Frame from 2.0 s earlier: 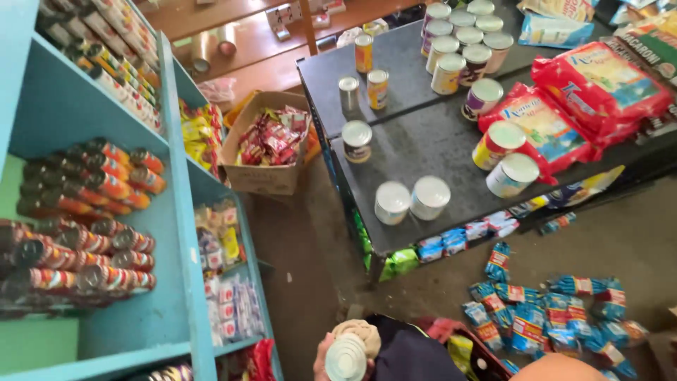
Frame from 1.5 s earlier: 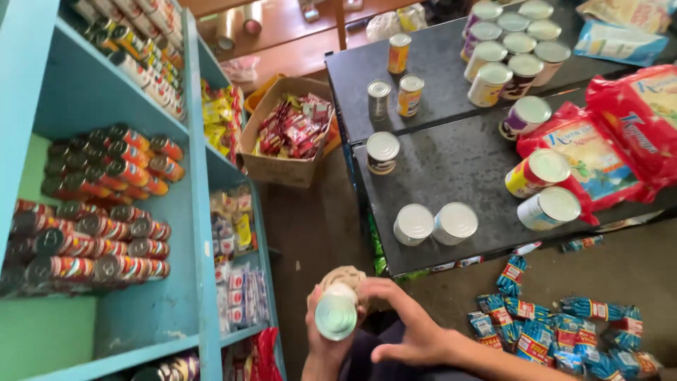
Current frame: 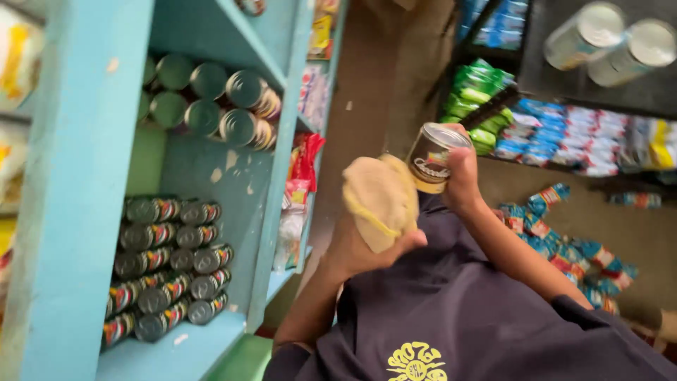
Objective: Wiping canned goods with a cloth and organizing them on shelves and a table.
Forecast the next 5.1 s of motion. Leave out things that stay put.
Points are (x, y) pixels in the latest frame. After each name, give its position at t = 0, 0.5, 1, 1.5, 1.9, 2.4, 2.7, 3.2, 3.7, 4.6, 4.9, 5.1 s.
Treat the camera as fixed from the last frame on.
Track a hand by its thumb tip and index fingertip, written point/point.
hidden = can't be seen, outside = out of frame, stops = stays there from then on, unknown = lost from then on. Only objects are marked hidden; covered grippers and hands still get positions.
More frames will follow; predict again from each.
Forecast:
brown and yellow chocolate can: (435, 158) (407, 175) (418, 157) (417, 124) (431, 133) (417, 126) (406, 131) (404, 136) (405, 136) (413, 127) (418, 134) (417, 143)
beige cloth with yellow trim: (381, 199) (359, 149) (368, 167) (381, 183) (384, 172) (396, 174) (386, 190) (390, 190) (387, 194) (372, 175) (371, 192) (372, 187)
left hand: (421, 230)/(397, 187) (367, 143)/(376, 151) (373, 154)/(371, 156) (399, 179)/(374, 171) (385, 180)/(385, 169) (435, 173)/(417, 165) (413, 189)/(396, 183) (404, 188)/(393, 167) (409, 200)/(390, 175) (395, 181)/(388, 168) (387, 204)/(386, 197) (394, 196)/(389, 180)
right hand: (464, 158)/(429, 129) (422, 194)/(389, 145) (434, 198)/(394, 140) (426, 155)/(401, 98) (435, 171)/(419, 106) (424, 131)/(411, 96) (415, 126)/(402, 109) (407, 135)/(399, 114) (410, 145)/(398, 116) (409, 129)/(405, 105) (415, 131)/(413, 114) (414, 142)/(413, 122)

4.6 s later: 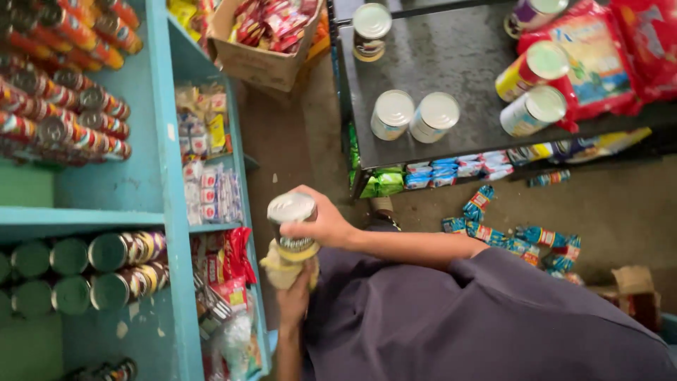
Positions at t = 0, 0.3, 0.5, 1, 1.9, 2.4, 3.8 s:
brown and yellow chocolate can: (294, 224) (301, 229) (303, 237) (292, 239) (294, 235) (307, 247) (274, 272)
beige cloth with yellow trim: (286, 267) (290, 283) (290, 277) (293, 272) (294, 285) (258, 272) (261, 281)
left hand: (308, 267)/(302, 254) (307, 290)/(306, 283) (313, 280)/(307, 264) (310, 276)/(304, 255) (304, 296)/(297, 269) (289, 288)/(276, 272) (252, 270)/(260, 256)
right hand: (287, 230)/(284, 206) (296, 228)/(294, 211) (298, 238)/(296, 218) (283, 244)/(283, 218) (290, 225)/(290, 218) (295, 256)/(292, 227) (283, 322)/(264, 247)

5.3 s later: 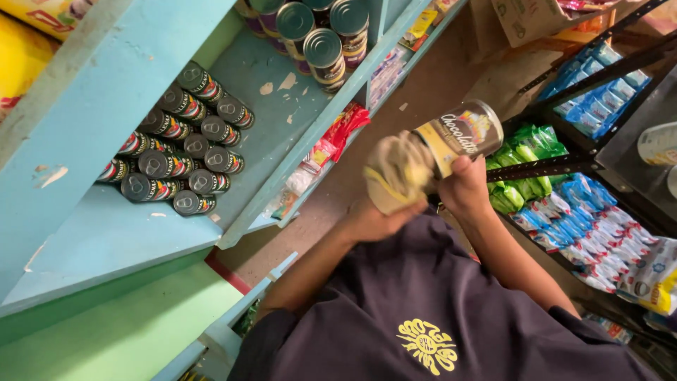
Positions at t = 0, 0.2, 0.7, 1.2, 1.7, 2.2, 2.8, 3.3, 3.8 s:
brown and yellow chocolate can: (460, 137) (466, 137) (454, 147) (452, 145) (429, 157) (423, 180) (431, 180) (453, 168) (422, 172)
beige cloth with yellow trim: (399, 171) (401, 178) (381, 166) (377, 164) (380, 150) (402, 128) (364, 145) (392, 160) (408, 141)
left hand: (424, 205)/(422, 182) (422, 207)/(417, 185) (408, 201)/(406, 188) (409, 198)/(405, 181) (409, 173)/(398, 134) (384, 133)/(402, 144) (365, 155)/(366, 141) (419, 200)/(403, 163) (400, 189)/(386, 144)
right hand: (459, 159)/(452, 125) (465, 158)/(458, 123) (447, 165)/(451, 130) (432, 168)/(452, 131) (401, 191)/(419, 140) (404, 218)/(418, 158) (414, 191)/(438, 143) (467, 196)/(432, 127) (413, 189)/(421, 152)

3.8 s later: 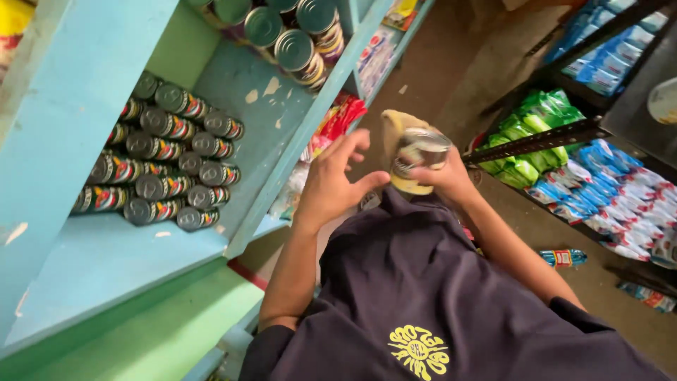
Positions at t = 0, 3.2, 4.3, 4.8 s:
brown and yellow chocolate can: (419, 161) outside hidden hidden
beige cloth with yellow trim: (400, 131) hidden outside (415, 125)
left hand: (395, 186)/(375, 140) outside outside (247, 12)/(232, 11)
right hand: (412, 180)/(415, 140) (469, 184)/(463, 172) outside (410, 100)/(412, 86)

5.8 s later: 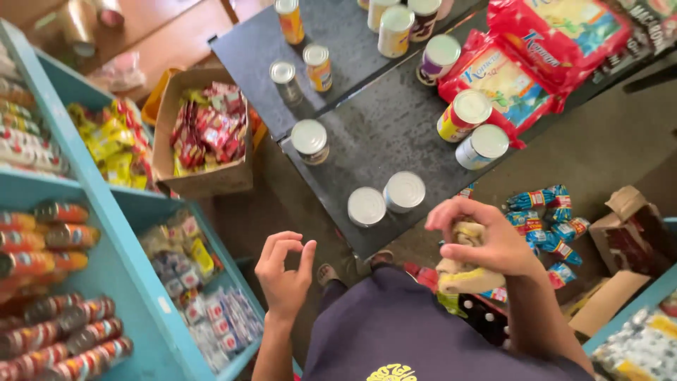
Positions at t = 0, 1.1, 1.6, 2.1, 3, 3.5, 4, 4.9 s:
beige cloth with yellow trim: (468, 262) (428, 237) (419, 202) (457, 19) (428, 36) (434, 33) (422, 46) (439, 31)
white and light blue milk can: (366, 207) (374, 192) (367, 153) (382, 160) stops
white and light blue milk can: (404, 193) (404, 193) (411, 122) (406, 133) stops
yellow and purple can: (381, 11) (381, 11) (381, 11) (381, 11) (381, 11) outside (367, 2) (369, 22)
dark brown labelled can: (423, 16) (423, 16) (423, 16) (423, 16) (423, 16) (409, 3) (398, 17) (398, 8)
left hand: (312, 245)/(302, 252) (383, 219)/(361, 174) (393, 171)/(362, 136) (401, 61)/(360, 24) (386, 18)/outside (379, 18)/outside (381, 16)/outside (380, 13)/(348, 24)
right hand: (444, 254)/(447, 237) (402, 220)/(434, 179) (402, 183)/(417, 132) (428, 8)/outside (420, 14)/outside (426, 9)/(412, 1) (398, 38)/(398, 2) (408, 23)/outside

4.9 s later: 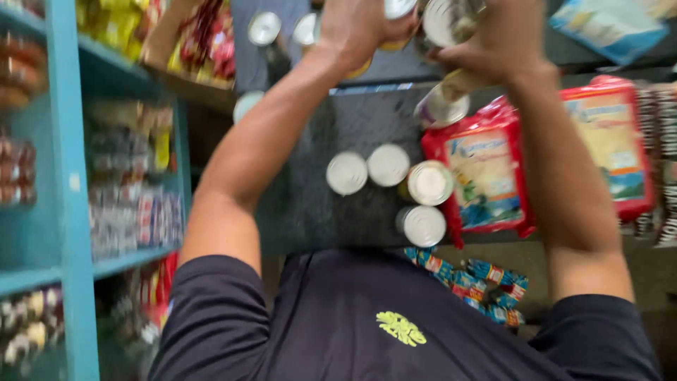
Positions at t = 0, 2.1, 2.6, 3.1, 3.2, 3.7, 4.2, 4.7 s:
beige cloth with yellow trim: (461, 80) hidden (473, 55) (518, 86) (503, 136) (368, 271) (400, 249) (490, 25)
yellow and purple can: (397, 19) (287, 165) stops
dark brown labelled can: (442, 23) (450, 1) hidden hidden hidden hidden hidden hidden
purple labelled can: hidden hidden outside (355, 25) (320, 103) (300, 224) (300, 214) (300, 214)
yellow and purple can: hidden hidden (484, 6) (472, 28) (451, 96) (343, 222) (349, 218) (349, 218)
left hand: (417, 16)/(381, 4) (443, 26)/outside (454, 3)/outside (353, 46)/(344, 37) (314, 121)/(308, 67) (290, 233)/(309, 206) (311, 223)/(328, 177) outside

